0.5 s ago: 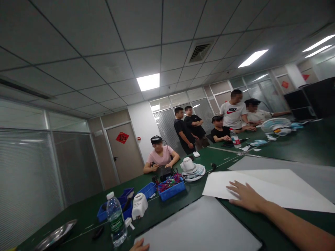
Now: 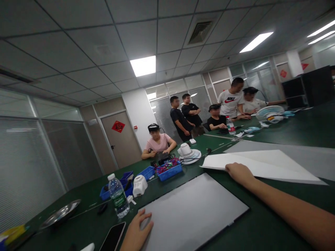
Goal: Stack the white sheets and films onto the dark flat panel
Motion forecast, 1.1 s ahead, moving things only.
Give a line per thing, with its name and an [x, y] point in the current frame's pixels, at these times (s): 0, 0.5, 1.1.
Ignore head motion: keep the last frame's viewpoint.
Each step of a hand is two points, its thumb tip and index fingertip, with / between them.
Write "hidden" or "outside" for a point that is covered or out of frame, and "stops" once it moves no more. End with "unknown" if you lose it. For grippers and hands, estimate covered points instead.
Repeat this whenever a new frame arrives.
translucent white film sheet: [264, 166] [271, 164] [199, 206]
left hand: [151, 223]/[150, 215] [153, 220]/[151, 213] [152, 211]/[152, 208]
right hand: [229, 170]/[230, 173] [235, 170]/[239, 171] [205, 248]/[195, 229]

